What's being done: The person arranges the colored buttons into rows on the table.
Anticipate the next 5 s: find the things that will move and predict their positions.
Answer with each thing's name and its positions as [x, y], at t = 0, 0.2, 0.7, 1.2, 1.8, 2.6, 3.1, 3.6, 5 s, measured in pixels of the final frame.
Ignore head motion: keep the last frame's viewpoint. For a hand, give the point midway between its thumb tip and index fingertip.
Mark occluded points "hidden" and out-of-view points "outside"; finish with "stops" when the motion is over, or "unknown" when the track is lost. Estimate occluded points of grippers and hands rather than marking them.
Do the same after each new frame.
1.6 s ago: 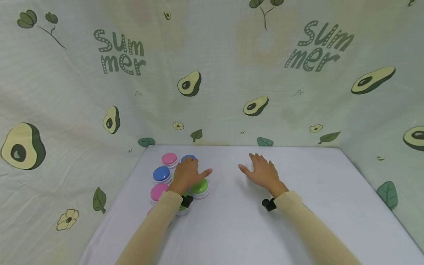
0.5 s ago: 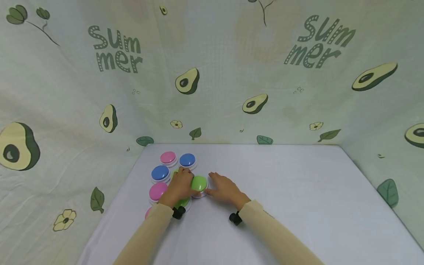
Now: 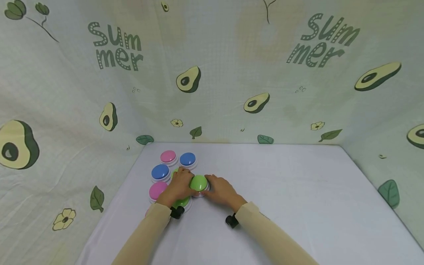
green button with white base: [199, 185] [199, 185] [203, 183] [213, 180] [230, 173] [241, 171] stops
left hand: [197, 189] [197, 188] [201, 186] [212, 182] [229, 175] [239, 173] [239, 174] [239, 174] [235, 179]
right hand: [204, 187] [203, 186] [207, 185] [218, 181] [236, 176] [247, 173] stops

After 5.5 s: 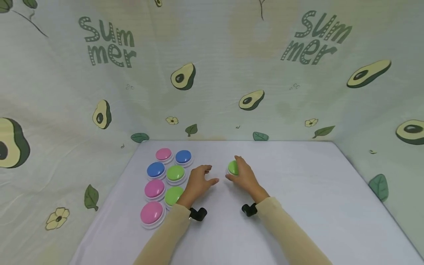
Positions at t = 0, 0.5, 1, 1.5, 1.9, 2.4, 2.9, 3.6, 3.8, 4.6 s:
blue button with white base: [184, 158] [184, 158] [184, 158] [184, 158] [184, 157] [187, 158] [192, 161] [198, 164] [199, 164] [206, 161]
left hand: [216, 175] [192, 165] [184, 162] [184, 161] [183, 161] [184, 162] [188, 162] [193, 167] [194, 167] [201, 163]
right hand: [232, 167] [214, 167] [197, 168] [194, 167] [192, 167] [195, 167] [197, 166] [202, 165] [203, 165] [210, 161]

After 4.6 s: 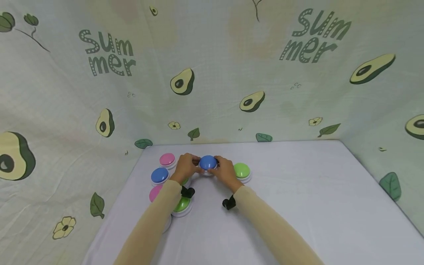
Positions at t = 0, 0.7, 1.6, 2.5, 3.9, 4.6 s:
blue button with white base: [208, 164] [218, 161] [238, 162] [260, 164] [266, 171] [267, 171]
left hand: [203, 166] [213, 163] [235, 164] [254, 166] [260, 177] [261, 177]
right hand: [212, 165] [223, 161] [246, 162] [266, 165] [273, 172] [272, 172]

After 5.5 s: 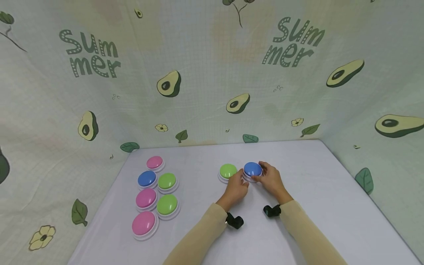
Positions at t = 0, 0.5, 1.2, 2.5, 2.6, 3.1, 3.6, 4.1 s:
green button with white base: [168, 206] [168, 206] [168, 206] [167, 205] [167, 205] [167, 205] [169, 204] [178, 200]
left hand: [247, 178] [240, 181] [196, 191] [160, 211] [160, 211] [161, 211] [163, 210] [173, 205]
right hand: [259, 170] [256, 166] [212, 176] [173, 204] [173, 205] [171, 208] [173, 207] [182, 203]

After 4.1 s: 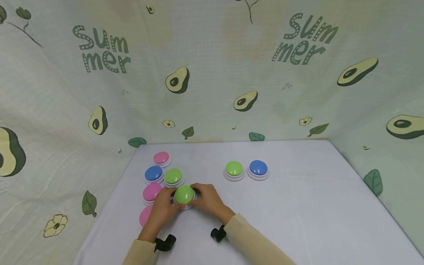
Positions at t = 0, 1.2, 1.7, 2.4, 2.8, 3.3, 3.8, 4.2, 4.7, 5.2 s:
green button with white base: [184, 196] [227, 180] [246, 177] [267, 172] [278, 171] [285, 171] [287, 170] [286, 170] stops
left hand: [180, 200] [222, 186] [241, 185] [266, 184] [277, 183] [284, 181] [285, 178] stops
right hand: [188, 199] [233, 182] [253, 179] [276, 174] [286, 173] [292, 172] stops

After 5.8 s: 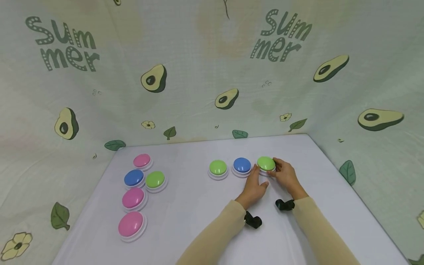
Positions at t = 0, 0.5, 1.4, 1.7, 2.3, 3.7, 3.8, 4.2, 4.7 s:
pink button with white base: [132, 225] [132, 225] [132, 225] [132, 225] [132, 225] [132, 224] [133, 223] [150, 214] [182, 201]
left hand: [266, 175] [261, 184] [187, 198] [156, 207] [116, 226] [123, 231] [125, 229] [144, 220] [177, 207]
right hand: [274, 166] [275, 165] [198, 185] [175, 198] [143, 217] [133, 225] [135, 224] [153, 215] [186, 203]

